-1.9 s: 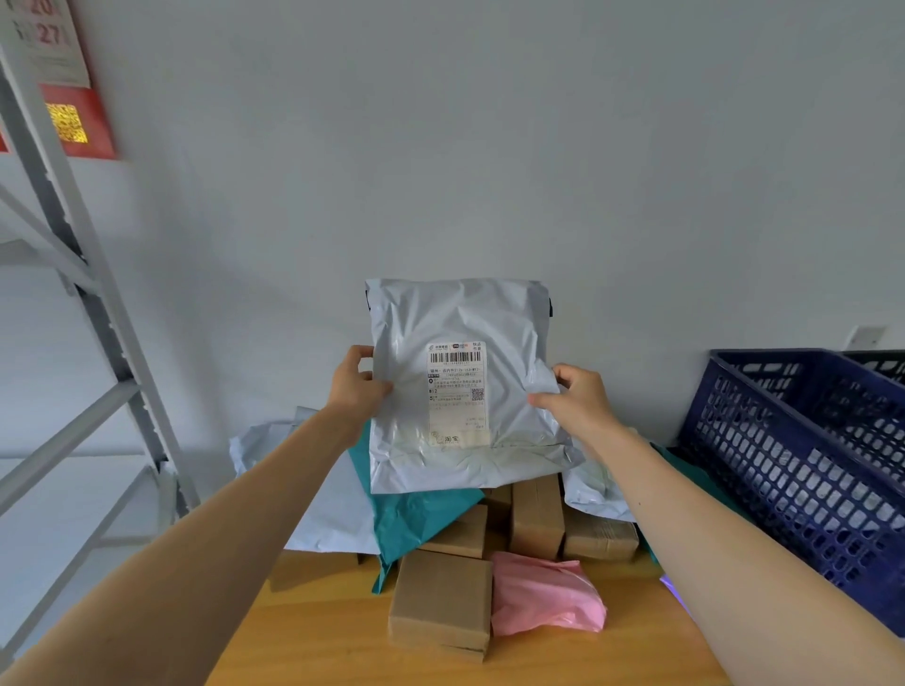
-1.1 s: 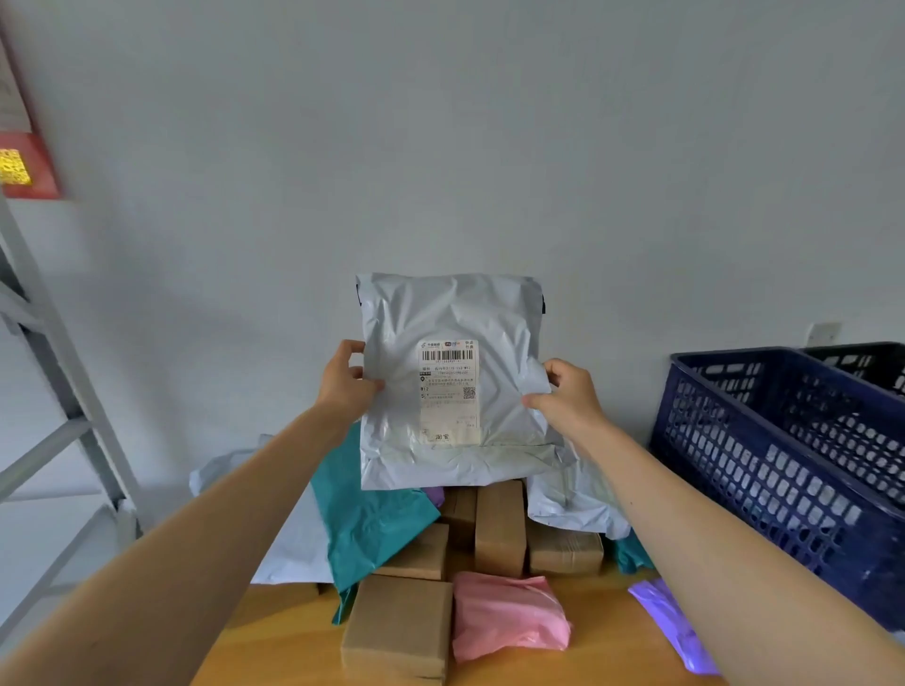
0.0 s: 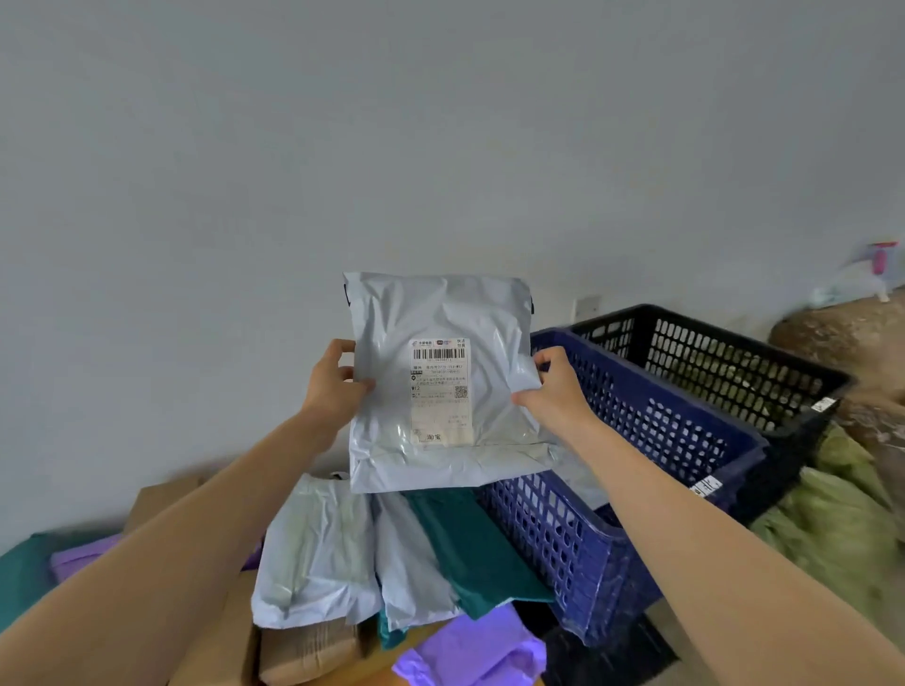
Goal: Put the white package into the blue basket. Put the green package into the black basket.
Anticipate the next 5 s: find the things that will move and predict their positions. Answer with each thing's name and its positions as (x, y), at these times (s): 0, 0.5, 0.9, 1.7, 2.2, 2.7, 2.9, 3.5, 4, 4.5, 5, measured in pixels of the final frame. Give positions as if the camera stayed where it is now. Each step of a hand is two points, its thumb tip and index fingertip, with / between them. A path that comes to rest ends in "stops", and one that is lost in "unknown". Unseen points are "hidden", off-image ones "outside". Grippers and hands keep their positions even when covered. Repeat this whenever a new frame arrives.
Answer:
white mailer with barcode label: (444, 382) (545, 373) (614, 380) (584, 416) (572, 439) (561, 440) (569, 449) stops
left hand: (367, 381)/(364, 350) (476, 366)/(479, 340) (552, 380)/(546, 357) (527, 427)/(510, 414) (526, 452)/(498, 435) (523, 455)/(497, 424) (546, 437)/(535, 415) (545, 443)/(531, 423) (539, 384)/(525, 368) (514, 354)/(500, 335) (467, 391)/(446, 362)
right hand: (514, 394)/(530, 362) (612, 395)/(631, 370) (662, 379)/(672, 347) (622, 415)/(592, 385) (613, 434)/(582, 410) (592, 443)/(573, 415) (568, 438)/(562, 406) (561, 446)/(555, 421) (561, 402)/(560, 384) (551, 367)/(549, 344) (515, 381)/(510, 349)

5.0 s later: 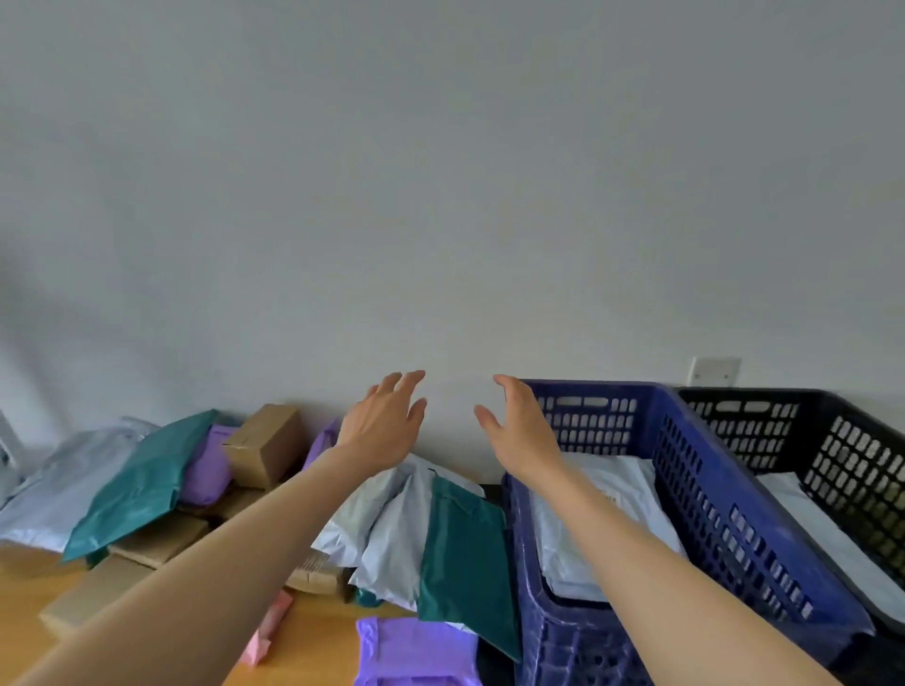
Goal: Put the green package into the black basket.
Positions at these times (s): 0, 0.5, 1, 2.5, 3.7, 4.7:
green plastic mailer: (144, 481) (144, 481) (144, 481) (143, 484) (104, 422) (133, 398)
left hand: (422, 394)/(421, 365) (253, 411)/(261, 383) (87, 405)/(103, 384) (128, 464)/(125, 464) (117, 362)/(138, 376) (136, 372)/(142, 374)
right hand: (477, 401)/(496, 371) (318, 402)/(338, 371) (169, 416)/(194, 394) (174, 455)/(192, 438) (137, 390)/(169, 394) (167, 357)/(173, 363)

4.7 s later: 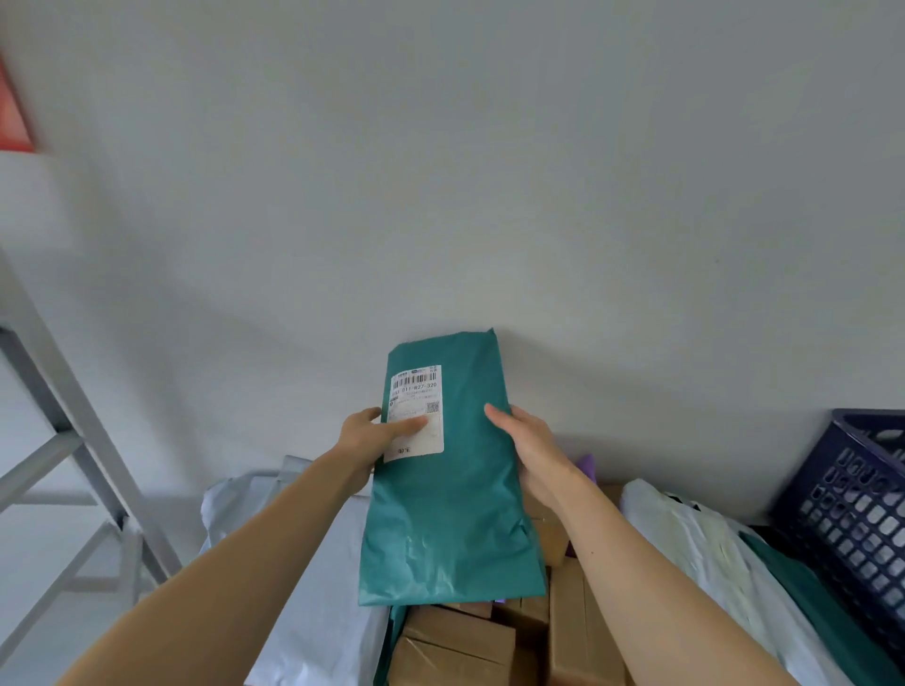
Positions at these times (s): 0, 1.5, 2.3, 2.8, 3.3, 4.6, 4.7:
green plastic mailer: (451, 470) (421, 419) (475, 488) (784, 669) outside outside outside
left hand: (425, 423)/(387, 415) (390, 396)/(365, 357) (444, 450)/(430, 387) (711, 592)/(679, 489) outside outside outside
right hand: (484, 403)/(471, 407) (441, 420)/(470, 364) (503, 500)/(545, 429) outside outside outside outside

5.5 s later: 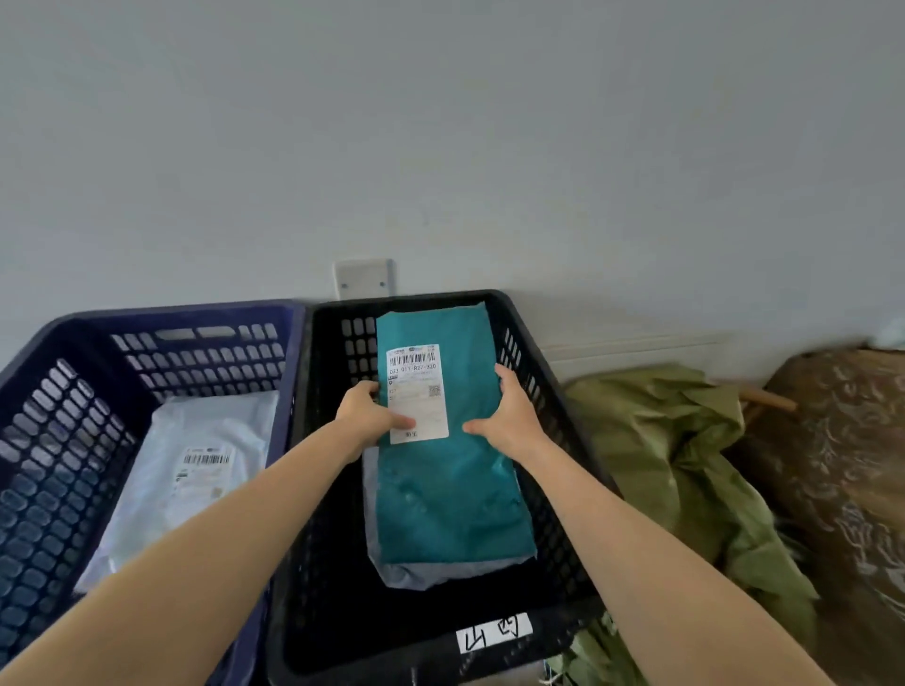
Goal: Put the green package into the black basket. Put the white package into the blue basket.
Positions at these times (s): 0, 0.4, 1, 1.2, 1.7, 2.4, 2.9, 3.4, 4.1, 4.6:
green plastic mailer: (447, 436) (456, 453) (458, 458) (455, 458) (458, 461) (456, 467) (456, 467) (456, 467) hidden hidden
left hand: (416, 422)/(378, 385) (428, 451)/(413, 422) (433, 462)/(408, 439) (429, 467)/(405, 443) (434, 473)/(427, 435) (423, 452)/(422, 420) (279, 429)/(286, 400) outside outside outside
right hand: (459, 428)/(489, 367) (456, 450)/(489, 399) (455, 455)/(481, 419) (452, 457)/(471, 423) (462, 461)/(468, 420) (459, 449)/(459, 414) (342, 431)/(345, 384) outside outside outside

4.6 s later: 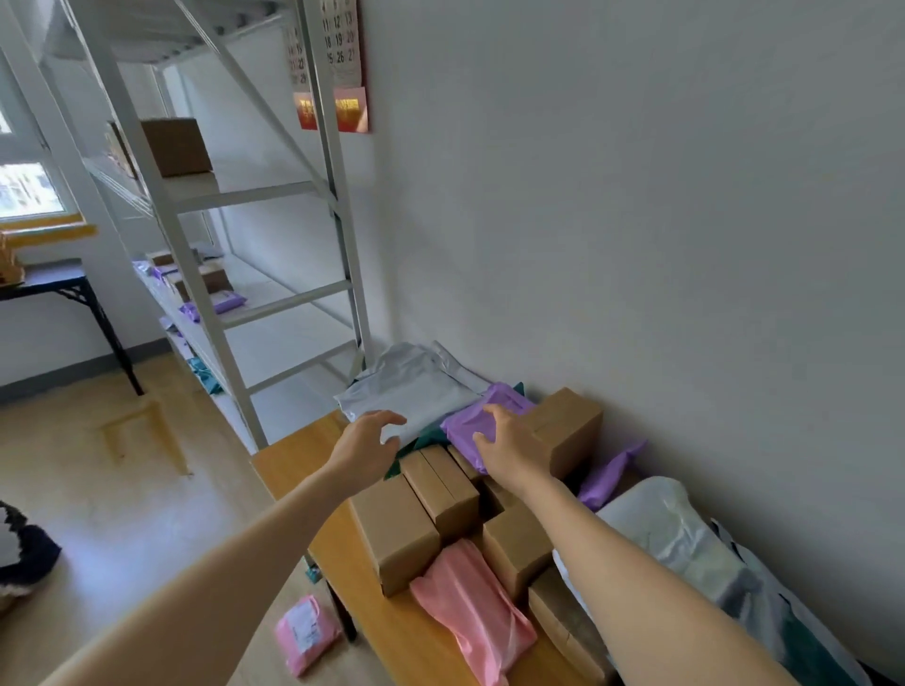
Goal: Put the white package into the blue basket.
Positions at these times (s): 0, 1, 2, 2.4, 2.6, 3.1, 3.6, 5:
white mailer with yellow-marked label: (417, 392) (417, 392) (411, 410) (406, 396) (400, 384) (403, 380) (444, 393) (485, 404)
left hand: (394, 433)/(404, 416) (378, 369)/(389, 365) (376, 374)/(376, 378) (391, 362)/(390, 364) (393, 352)/(390, 350) (404, 331)/(405, 335) (417, 386)/(427, 383) (431, 375)/(450, 352)
right hand: (477, 429)/(486, 403) (416, 390)/(439, 387) (407, 386)/(420, 386) (402, 353)/(414, 362) (401, 335)/(401, 350) (424, 337)/(421, 330) (473, 354)/(466, 354) (496, 416)/(536, 385)

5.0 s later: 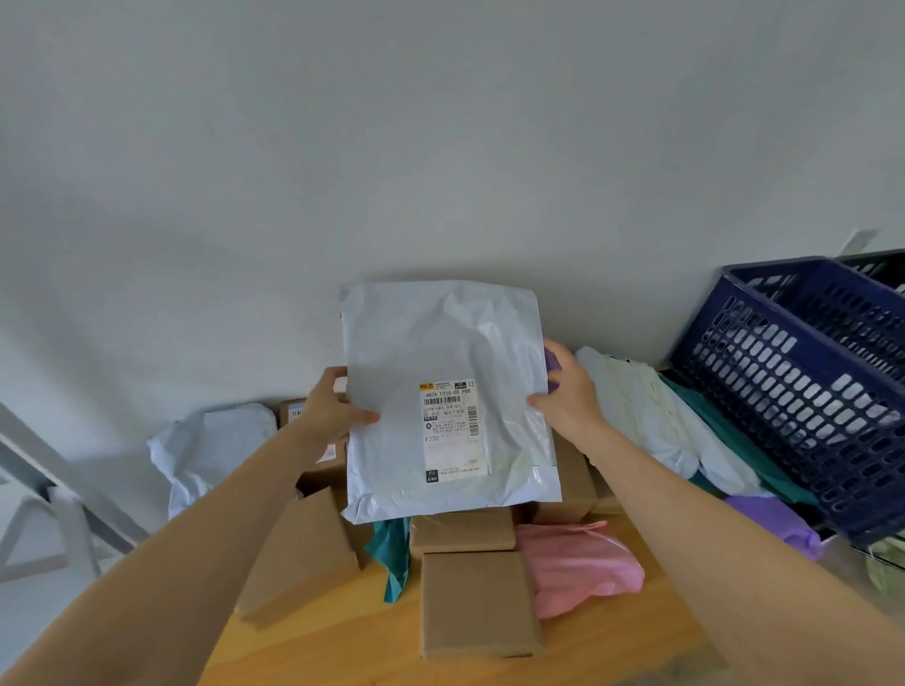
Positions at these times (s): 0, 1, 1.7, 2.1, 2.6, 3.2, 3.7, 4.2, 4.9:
white mailer with yellow-marked label: (448, 400) (519, 363) (900, 486) outside outside outside (904, 314) (821, 349) (801, 373)
left hand: (379, 420)/(359, 377) (431, 359)/(422, 305) (785, 456)/(768, 389) outside outside outside (874, 303)/(841, 285) (790, 336)/(756, 320) (776, 382)/(738, 360)
right hand: (527, 399)/(536, 342) (623, 385)/(664, 310) outside outside outside outside outside (868, 331)/(849, 315) (834, 367)/(814, 337)

